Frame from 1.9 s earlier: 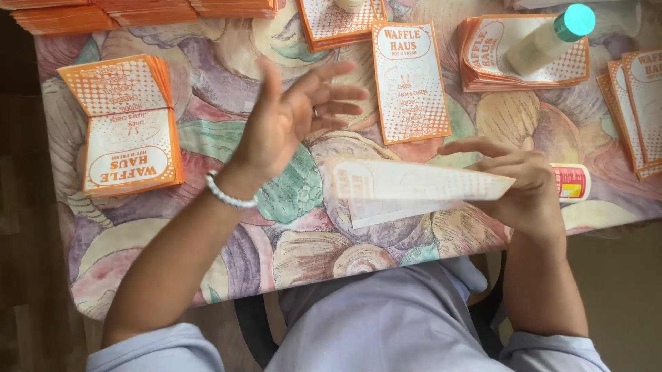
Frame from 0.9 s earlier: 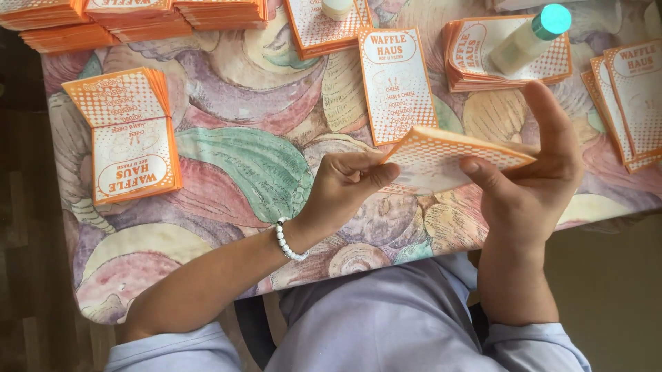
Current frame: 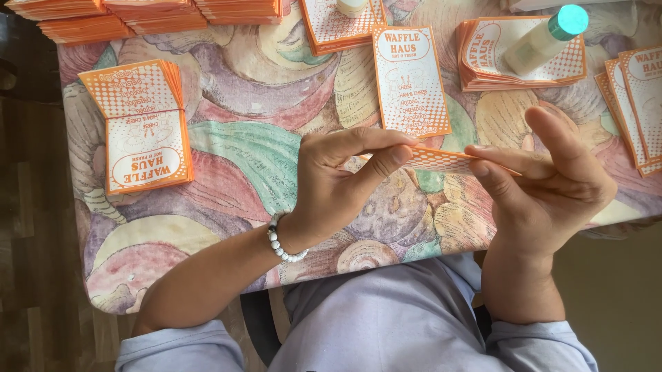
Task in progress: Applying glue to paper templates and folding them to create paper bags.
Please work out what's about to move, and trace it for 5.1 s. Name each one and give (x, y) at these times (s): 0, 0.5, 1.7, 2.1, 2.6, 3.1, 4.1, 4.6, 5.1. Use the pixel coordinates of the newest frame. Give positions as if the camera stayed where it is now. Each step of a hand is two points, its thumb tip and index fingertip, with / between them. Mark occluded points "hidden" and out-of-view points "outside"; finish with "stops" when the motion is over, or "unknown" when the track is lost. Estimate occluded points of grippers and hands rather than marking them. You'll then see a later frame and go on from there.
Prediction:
orange and white Waffle Haus paper bag: (443, 160) (436, 159) (438, 153) (439, 154) (438, 155) (384, 129) (404, 128) (522, 106) (583, 108)
left hand: (408, 153)/(410, 142) (409, 162)/(414, 150) (378, 121)/(374, 119) (374, 120)/(374, 120) (375, 124)/(376, 122) (376, 126)/(384, 124) (340, 98)/(347, 100) (418, 177)/(424, 163) (397, 153)/(392, 120)
right hand: (477, 165)/(538, 112) (422, 184)/(436, 128) (500, 156)/(576, 101) (517, 148)/(583, 100) (512, 140)/(563, 97) (374, 144)/(394, 133) (515, 194)/(490, 185) (540, 134)/(558, 106) unknown

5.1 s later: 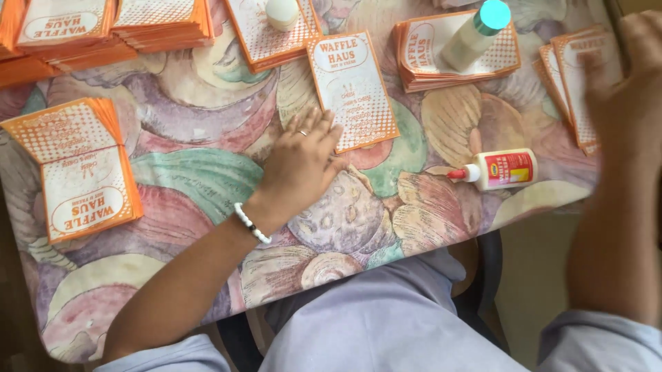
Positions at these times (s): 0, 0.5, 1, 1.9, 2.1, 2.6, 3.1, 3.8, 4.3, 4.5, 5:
orange and white Waffle Haus paper bag: (522, 94) (585, 89) (585, 89) (585, 89) (585, 89) (585, 89) hidden hidden hidden hidden hidden
orange and white Waffle Haus paper bag: (353, 91) (352, 101) (334, 113) (329, 126) (326, 129) (326, 124) stops
white glue bottle with red nozzle: (502, 169) (502, 169) (502, 169) (504, 165) (542, 155) (454, 164) (352, 188) (381, 172) (386, 170) (356, 187) (365, 184)
left hand: (348, 161)/(339, 128) (346, 172)/(347, 144) (306, 148)/(311, 152) (314, 179)/(333, 149) (311, 185)/(332, 154) (317, 189)/(338, 157) stops

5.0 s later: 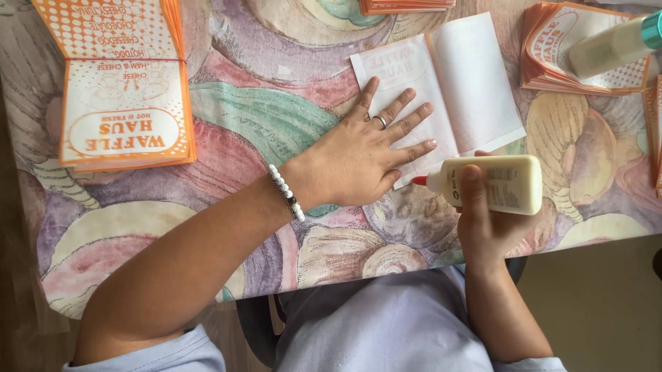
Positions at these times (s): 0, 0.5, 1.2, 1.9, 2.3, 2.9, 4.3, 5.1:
orange and white Waffle Haus paper bag: (439, 98) (441, 98) (436, 99) (404, 111) (403, 116) stops
white glue bottle with red nozzle: (488, 184) (519, 176) (567, 168) (626, 181) (507, 208) (446, 219) (515, 200) (550, 192)
left hand: (406, 175)/(437, 143) (405, 173)/(438, 142) (408, 180)/(436, 144) (454, 157)/(469, 118) (385, 208)/(416, 179) (380, 209)/(410, 174) stops
right hand: (475, 167)/(482, 160) (504, 155)/(514, 155) (560, 145)/(589, 152) (603, 167)/(611, 158) (466, 199)/(479, 184) (417, 216)/(428, 197) (488, 183)/(507, 182) (522, 171)/(536, 175)

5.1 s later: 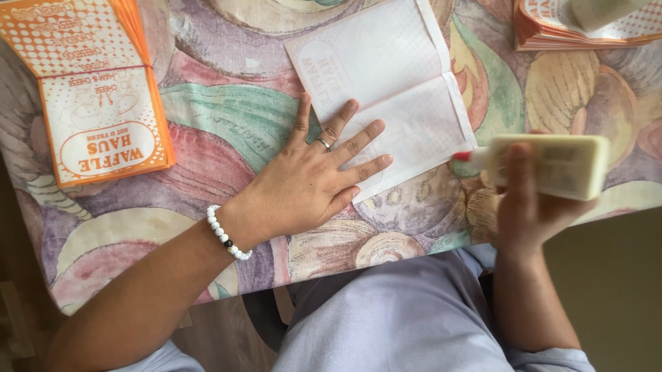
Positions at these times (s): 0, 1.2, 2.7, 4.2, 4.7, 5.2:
orange and white Waffle Haus paper bag: (383, 98) (389, 96) (436, 199) (564, 167) (555, 164) (522, 167)
white glue bottle with red nozzle: (543, 165) (629, 153) outside stops
left hand: (363, 193)/(392, 159) (357, 130)/(303, 53) (431, 156)/(419, 159) (537, 161)/(542, 139) (534, 158)/(534, 141) (521, 159)/(541, 93)
right hand: (515, 144)/(534, 146) (614, 157)/(642, 128) (536, 198)/(494, 197) (558, 157)/(643, 76) (576, 160)/(587, 145) (523, 180)/(604, 70)

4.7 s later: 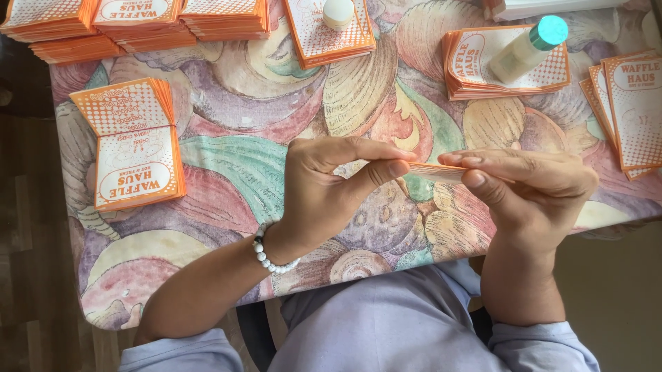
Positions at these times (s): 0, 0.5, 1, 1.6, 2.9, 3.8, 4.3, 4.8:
orange and white Waffle Haus paper bag: (437, 173) (425, 179) (440, 160) (445, 161) (399, 139) (415, 152) (410, 95) (627, 94)
left hand: (404, 165)/(404, 155) (401, 168)/(407, 125) (370, 130)/(366, 118) (372, 132)/(371, 127) (384, 140)/(383, 132) (372, 128)/(371, 118) (333, 91)/(334, 92) (390, 157)/(394, 155)
right hand: (464, 172)/(470, 161) (447, 194)/(478, 110) (523, 158)/(570, 113) (520, 155)/(573, 109) (375, 172)/(406, 120) (464, 162)/(478, 148) (470, 160)/(460, 132) (620, 127)/(651, 123)

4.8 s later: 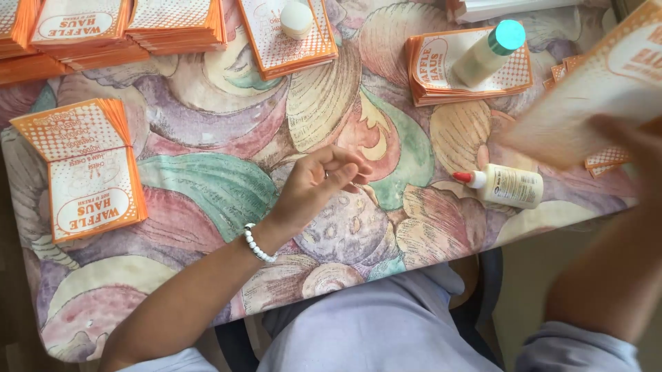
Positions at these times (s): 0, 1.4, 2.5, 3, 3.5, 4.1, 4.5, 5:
loose stack of Waffle Haus paper bags: (600, 145) (605, 106) (413, 167) (410, 154) (393, 157) (398, 115) (398, 153) (394, 174)
left hand: (357, 171)/(362, 168) (368, 179)/(371, 172) (409, 156)/(404, 132) (408, 155)/(398, 134) (407, 148)/(389, 120) (378, 121)/(375, 114) (408, 171)/(396, 122) (404, 144)/(401, 131)
right hand: (589, 121)/(618, 116) (622, 105)/(642, 91) (418, 163)/(448, 105) (487, 182)/(480, 99) (463, 150)/(457, 125) (585, 167)/(613, 156) (449, 142)/(481, 123) (474, 155)/(478, 141)

